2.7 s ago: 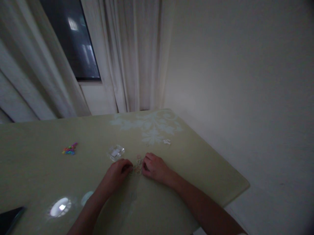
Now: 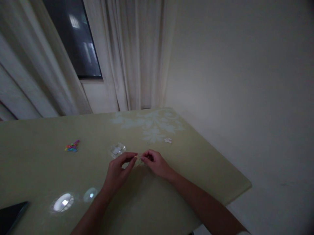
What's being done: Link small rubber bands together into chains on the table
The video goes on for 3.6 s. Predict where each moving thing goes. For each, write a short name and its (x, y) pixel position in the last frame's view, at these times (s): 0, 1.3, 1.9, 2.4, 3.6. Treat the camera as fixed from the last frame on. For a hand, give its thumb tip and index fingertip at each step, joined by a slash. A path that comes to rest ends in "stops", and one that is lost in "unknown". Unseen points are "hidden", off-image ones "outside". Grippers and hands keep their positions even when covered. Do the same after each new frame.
yellow rubber band bunch: (136, 157) (139, 164) (133, 156) (137, 161) (133, 156)
left hand: (136, 158)/(137, 156) (140, 164)/(142, 162) (134, 157)/(134, 155) (138, 161)/(138, 160) (134, 156)/(133, 156)
right hand: (140, 158)/(142, 159) (140, 163)/(140, 162) (139, 167)/(138, 165) (140, 158)/(140, 162) (146, 154)/(144, 155)

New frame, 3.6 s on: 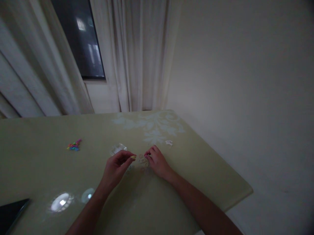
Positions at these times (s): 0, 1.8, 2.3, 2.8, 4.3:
yellow rubber band bunch: (133, 157) (137, 162) (136, 161) (134, 161) (139, 165)
left hand: (135, 158)/(134, 157) (137, 161)/(139, 160) (135, 161)/(138, 159) (135, 161)/(136, 160) (137, 164)/(140, 162)

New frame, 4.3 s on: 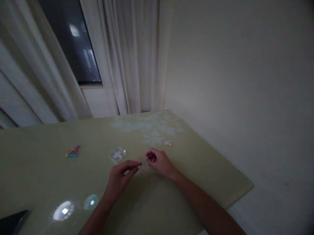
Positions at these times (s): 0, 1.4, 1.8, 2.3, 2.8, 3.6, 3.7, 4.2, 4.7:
small clear plastic box: (118, 155) (118, 155) (118, 155) (118, 155) (118, 155) (125, 163) (125, 163) (131, 160) (131, 160)
yellow rubber band bunch: (139, 167) (140, 168) (137, 163) (138, 161) (142, 158) hidden hidden hidden hidden
left hand: (137, 167)/(140, 165) (139, 166)/(142, 164) (138, 163)/(138, 162) (139, 163)/(139, 159) (123, 157)/(115, 148) (130, 168)/(127, 153) (130, 168)/(128, 153) (127, 165)/(125, 152) (127, 173)/(129, 175)
right hand: (147, 160)/(146, 158) (140, 164)/(143, 161) (138, 167)/(139, 164) (139, 163)/(140, 164) (143, 160)/(144, 160) (130, 165)/(132, 166) (132, 166)/(133, 168) (134, 172)/(136, 170) (138, 171)/(137, 170)

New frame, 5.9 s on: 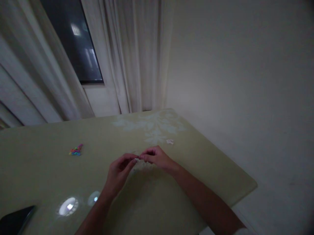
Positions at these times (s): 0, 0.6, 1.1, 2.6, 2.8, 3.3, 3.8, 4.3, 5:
pale green rubber band bunch: (137, 159) (131, 157) (135, 160) (140, 155) (140, 155) (140, 155) (140, 155) (138, 159) (137, 160)
left hand: (136, 160)/(137, 159) (132, 157)/(129, 157) (135, 160)/(135, 158) (128, 167)/(130, 169) (127, 166)/(128, 169) (128, 168)/(129, 170) (132, 170)/(135, 172) (137, 163)/(136, 163) (137, 164)/(139, 161)
right hand: (141, 156)/(142, 159) (158, 151)/(155, 153) (138, 160)/(139, 157) (142, 155)/(143, 155) (141, 155)/(143, 155) (142, 156)/(143, 156) (142, 155)/(142, 155) (139, 159)/(141, 158) (136, 162)/(138, 161)

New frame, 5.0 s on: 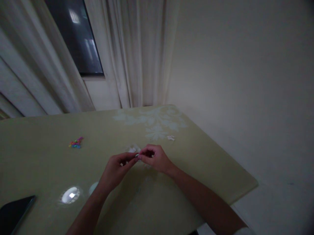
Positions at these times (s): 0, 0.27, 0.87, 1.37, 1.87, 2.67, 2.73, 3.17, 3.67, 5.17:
small clear plastic box: (133, 150) (133, 150) (134, 153) (137, 156) stops
pale green rubber band bunch: (137, 155) (141, 150) (136, 148) (139, 150) (140, 152) (140, 152) (140, 152) (140, 152) (140, 152) hidden
left hand: (138, 158)/(139, 156) (137, 164)/(139, 166) (129, 160)/(133, 161) (126, 164)/(128, 166) (126, 171)/(128, 174) (134, 172)/(138, 174) (135, 171)/(138, 175) (133, 169)/(135, 173) (130, 174)/(135, 176) (139, 161)/(142, 161)
right hand: (137, 157)/(139, 156) (140, 152)/(142, 152) (137, 149)/(137, 148) (141, 149)/(140, 150) (140, 151)/(139, 151) (145, 162)/(145, 162) (145, 163)/(145, 162) (143, 166)/(142, 166) (142, 170)/(143, 166) (142, 162)/(146, 162)

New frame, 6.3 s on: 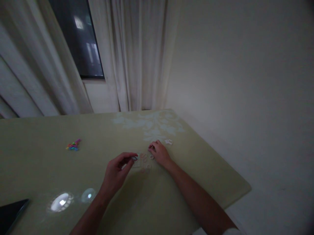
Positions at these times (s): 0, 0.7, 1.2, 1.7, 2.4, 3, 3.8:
blue rubber band bunch: (134, 159) (137, 161) (139, 163) stops
left hand: (134, 160)/(136, 156) (137, 161)/(138, 158) stops
right hand: (150, 149)/(148, 149) (145, 153)/(146, 156) (141, 160)/(142, 164) (139, 163)/(141, 160) (138, 163)/(142, 162) (140, 160)/(143, 161) (141, 157)/(144, 160)

